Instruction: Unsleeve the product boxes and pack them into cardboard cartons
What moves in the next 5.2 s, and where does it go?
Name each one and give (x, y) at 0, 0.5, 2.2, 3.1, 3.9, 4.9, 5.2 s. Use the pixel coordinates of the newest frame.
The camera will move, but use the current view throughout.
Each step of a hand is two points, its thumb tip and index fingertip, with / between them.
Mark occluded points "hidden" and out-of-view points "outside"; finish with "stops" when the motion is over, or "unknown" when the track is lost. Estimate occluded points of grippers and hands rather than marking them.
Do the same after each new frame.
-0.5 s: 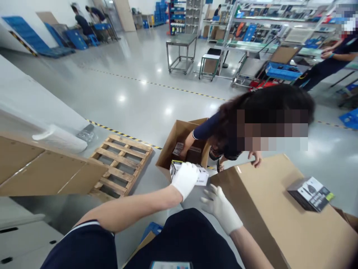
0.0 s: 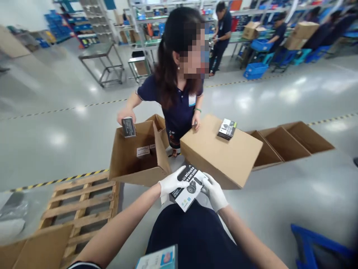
black and white product box: (187, 187) (211, 191) (209, 194) (203, 207) (199, 188) (199, 186) (202, 182)
left hand: (191, 184)/(191, 167) (215, 191)/(216, 172) (210, 198)/(219, 179) (211, 196)/(212, 197) (194, 168)/(193, 168) (200, 196)/(201, 190) (193, 192)/(204, 179)
right hand: (202, 180)/(200, 173) (215, 204)/(221, 185) (217, 209)/(223, 189) (217, 223)/(214, 194) (205, 195)/(218, 174) (216, 191)/(218, 177) (218, 191)/(218, 178)

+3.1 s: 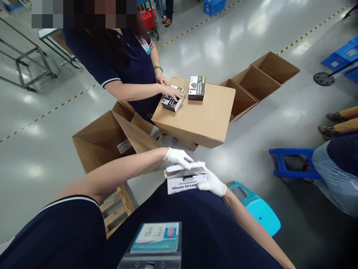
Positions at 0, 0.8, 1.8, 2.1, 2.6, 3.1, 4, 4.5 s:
black and white product box: (186, 178) (176, 164) (177, 161) (179, 156) (176, 157) (174, 159) (168, 170) (166, 164)
left hand: (190, 166)/(194, 165) (163, 148)/(165, 147) (180, 170)/(180, 164) (173, 169)/(179, 153) (176, 165)/(176, 156) (174, 168)/(174, 171) (153, 188)/(153, 182) (175, 181)/(165, 160)
right hand: (200, 186)/(195, 162) (185, 168)/(193, 142) (194, 159)/(193, 145) (195, 158)/(195, 145) (189, 159)/(189, 146) (188, 160)/(188, 146) (188, 164)/(187, 144) (183, 165)/(185, 145)

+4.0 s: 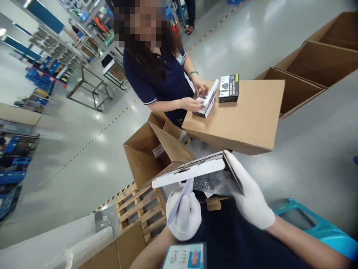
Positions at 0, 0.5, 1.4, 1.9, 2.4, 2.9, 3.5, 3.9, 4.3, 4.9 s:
black and white product box: (204, 182) (202, 175) (209, 176) (213, 178) (210, 182) (212, 186) (212, 187) (211, 191) (212, 192) (214, 193)
left hand: (188, 198)/(189, 192) (213, 196)/(202, 172) (201, 172)/(200, 161) (202, 170)/(201, 161) (198, 182)/(205, 174) (199, 179)/(206, 174) (200, 182)/(207, 177) (202, 188)/(210, 181) (202, 188)/(210, 182) (204, 198)/(212, 185)
right hand: (228, 179)/(227, 155) (222, 179)/(222, 156) (225, 167)/(219, 152) (214, 172)/(214, 159) (230, 175)/(216, 173) (219, 176)/(214, 176) (217, 176)/(213, 177) (217, 181)/(212, 180) (219, 182)/(212, 181) (224, 198)/(214, 182)

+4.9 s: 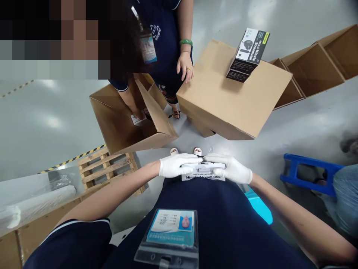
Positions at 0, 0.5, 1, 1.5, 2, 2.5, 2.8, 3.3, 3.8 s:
left hand: (192, 172)/(202, 162) (194, 182)/(202, 168) (199, 176)/(207, 161) (200, 169)/(204, 165) (199, 171)/(206, 167) (195, 182)/(210, 164) stops
right hand: (213, 175)/(205, 160) (212, 183)/(205, 166) (213, 170)/(208, 163) (209, 177)/(202, 174) (209, 175)/(201, 172) (212, 177)/(207, 169) (208, 173)/(205, 171) (208, 172)/(205, 172) (206, 170)/(207, 173)

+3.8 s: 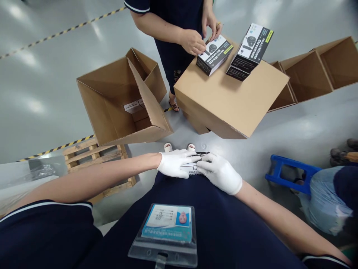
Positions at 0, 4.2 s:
left hand: (187, 176)/(203, 159) outside

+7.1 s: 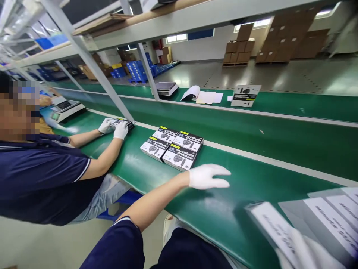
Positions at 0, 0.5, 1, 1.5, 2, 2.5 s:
Minute Stream 1000 box: (346, 207) (346, 207) (346, 207) (346, 207) outside (349, 252)
Minute Stream 1000 box: (330, 223) (330, 223) (330, 223) (330, 223) (350, 233) (305, 232)
Minute Stream 1000 box: hidden hidden (315, 240) (315, 240) (325, 238) (276, 221)
Minute Stream 1000 box: (179, 158) (179, 158) (202, 211) (255, 219) (303, 245) (257, 211)
Minute Stream 1000 box: (154, 148) (156, 150) (167, 176) (186, 189) (271, 244) (235, 200)
Minute Stream 1000 box: (352, 194) (352, 194) (352, 194) (352, 194) outside outside
left hand: (229, 186)/(233, 176) (149, 150)/(149, 144) (159, 167)/(162, 160) (186, 171)/(190, 165) (255, 213)/(232, 188) (255, 202)/(245, 209)

